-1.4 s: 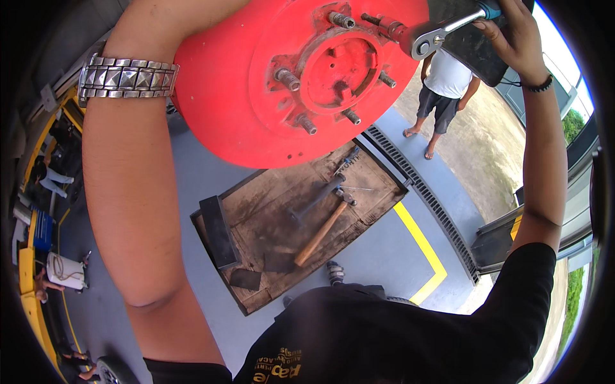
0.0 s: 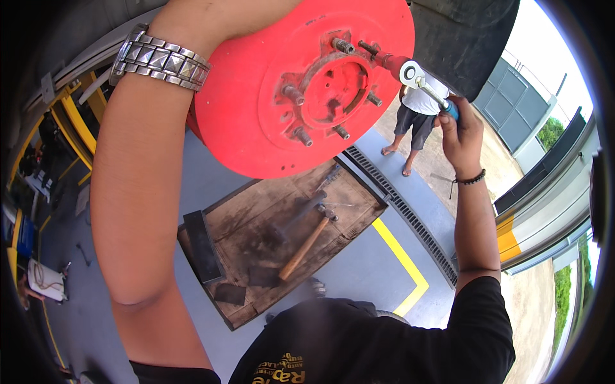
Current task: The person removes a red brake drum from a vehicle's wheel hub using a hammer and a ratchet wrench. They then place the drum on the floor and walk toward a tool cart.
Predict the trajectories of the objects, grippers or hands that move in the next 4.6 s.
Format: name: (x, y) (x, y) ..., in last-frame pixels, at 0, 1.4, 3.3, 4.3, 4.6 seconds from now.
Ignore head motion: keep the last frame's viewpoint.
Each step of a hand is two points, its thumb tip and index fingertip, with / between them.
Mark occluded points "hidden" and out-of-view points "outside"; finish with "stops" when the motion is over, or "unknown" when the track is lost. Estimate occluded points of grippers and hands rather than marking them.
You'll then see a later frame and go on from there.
wooden-handled hammer: (307, 244) (307, 244) (307, 244) (339, 265) (318, 242)
left hand: outside outside (416, 92)/(424, 58) (409, 88)/(401, 69) (424, 94)/(425, 73)
right hand: (439, 115)/(443, 107) (441, 96)/(436, 92) (463, 123)/(461, 112) (365, 242)/(362, 244) (342, 225)/(334, 230)

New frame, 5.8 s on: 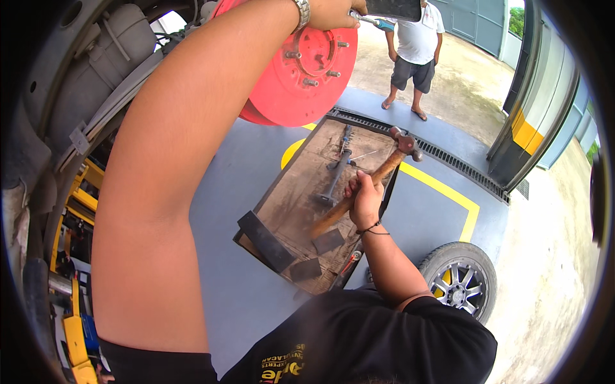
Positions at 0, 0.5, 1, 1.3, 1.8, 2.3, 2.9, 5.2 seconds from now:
ratchet wrench with teal handle: (371, 20) (371, 21) (354, 26) (347, 22) (357, 46) (349, 13) (355, 13) (362, 16)
wooden-handled hammer: (365, 185) (359, 194) (341, 182) stops
left hand: (360, 23)/(359, 13) (345, 27)/(352, 15) (325, 29)/(338, 16) (323, 28)/(335, 18) (322, 27)/(328, 16) (316, 24)/(324, 11) (330, 21)/(329, 16) (313, 237)/(315, 233)
right hand: (360, 170)/(360, 177) (349, 185)/(349, 189) (368, 60)/(372, 40) (351, 35)/(343, 28) (349, 25)/(345, 45) (345, 25)/(335, 26) (348, 27)/(352, 27) (349, 15)/(356, 31)

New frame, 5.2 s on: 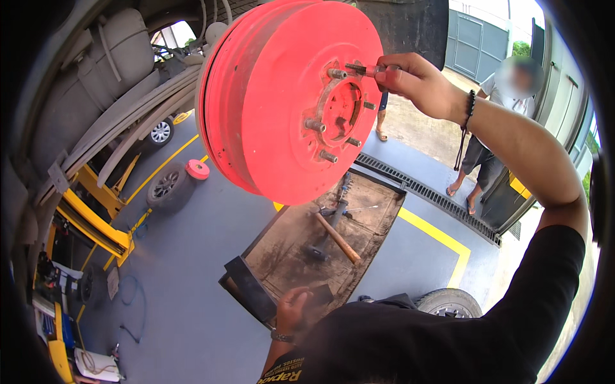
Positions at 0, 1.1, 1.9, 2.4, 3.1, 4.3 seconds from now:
ratchet wrench with teal handle: (394, 73) (386, 109) (373, 86) (378, 82) (362, 49) (391, 84)
dark steel bolt: (357, 68) (341, 66) (337, 68) hidden hidden hidden
left hand: (304, 295)/(307, 290) (326, 262)/(333, 250) (330, 54)/(340, 40) (350, 79)/(352, 73) (353, 84)/(354, 68) (321, 79)/(336, 64)
right hand: (380, 70)/(382, 90) (364, 86)/(365, 87) (374, 95)/(368, 83) (379, 100)/(378, 94) (398, 14)/outside (375, 97)/(372, 85)

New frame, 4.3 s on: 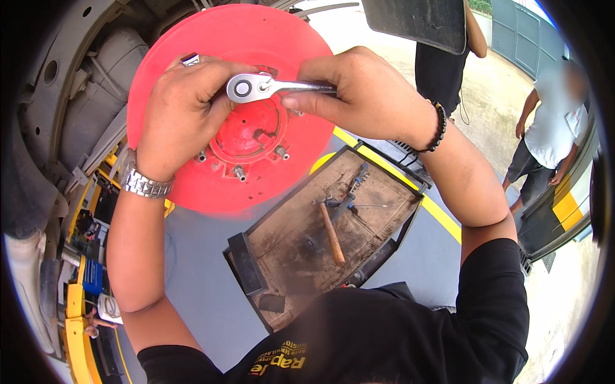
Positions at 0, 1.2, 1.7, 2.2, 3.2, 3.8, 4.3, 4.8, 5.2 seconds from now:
ratchet wrench with teal handle: (293, 87) (376, 206) (384, 207) stops
wooden-handled hammer: (331, 230) (331, 230) (343, 229) (372, 244) (372, 286) (353, 266) (351, 270) (208, 251) (215, 249)
dark steel bolt: hidden (227, 89) hidden hidden hidden hidden (198, 89) (264, 311) (274, 306)
left hand: (230, 93)/(244, 71) (228, 96)/(237, 75) (246, 105)/(247, 77) (269, 84)/(258, 66) (278, 80)/(262, 69) (282, 81)/(267, 70) (226, 106)/(202, 93) (274, 308)/(268, 307) (284, 344)/(280, 344)
right hand: (303, 99)/(313, 80) (349, 221)/(356, 217) (339, 238)/(339, 239) (366, 253)/(369, 253) (366, 290)/(369, 289) (350, 262)/(350, 261) (352, 272)/(352, 268) (318, 151)/(307, 157) (325, 146)/(318, 162)

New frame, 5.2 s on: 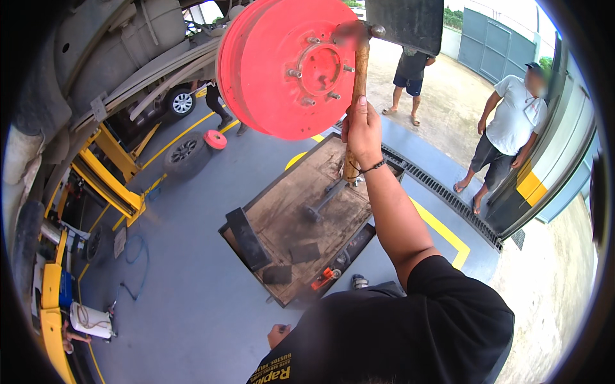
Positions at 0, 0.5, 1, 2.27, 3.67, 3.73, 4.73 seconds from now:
wooden-handled hammer: (358, 98) (380, 118) (355, 218) (359, 208) stops
blue-handled screwdriver: hidden hidden hidden (410, 88) (357, 55) (355, 55) (375, 63)
dark steel bolt: (281, 278) (291, 271) (300, 266) hidden hidden hidden hidden
left hand: (289, 325)/(284, 327) (312, 309)/(308, 305) (305, 262)/(300, 258) (272, 91)/(232, 72) (288, 78)/(248, 45) (286, 80)/(248, 46) (292, 72)/(259, 39)
right hand: (358, 98)/(346, 114) (385, 126)/(371, 141) (347, 213)/(351, 209) (451, 59)/(446, 56) (381, 40)/(387, 47) (382, 40)/(386, 46) (400, 48)/(404, 55)

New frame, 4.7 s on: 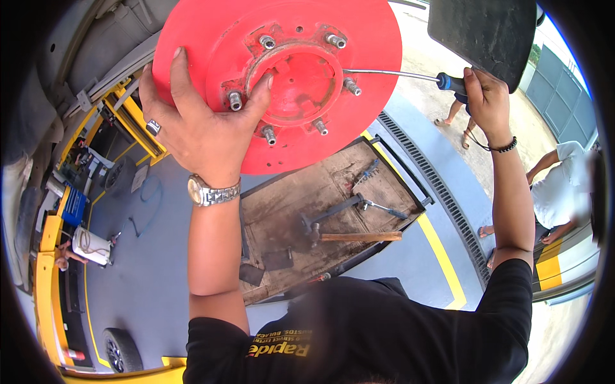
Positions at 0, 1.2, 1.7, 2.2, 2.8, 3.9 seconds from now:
blue-handled screwdriver: (421, 77) (434, 80) (425, 66) (388, 151) (376, 135) (376, 149)
left hand: (264, 81)/(187, 45) (271, 80)/(188, 49) (272, 81)/(193, 46) (266, 84)/(198, 45) (268, 80)/(222, 23) (265, 81)/(235, 24)
right hand: (463, 66)/(467, 78) (472, 59)/(474, 69) (471, 45)/(478, 57) (416, 157)/(418, 170) (389, 153)/(388, 155) (383, 166)/(381, 179)

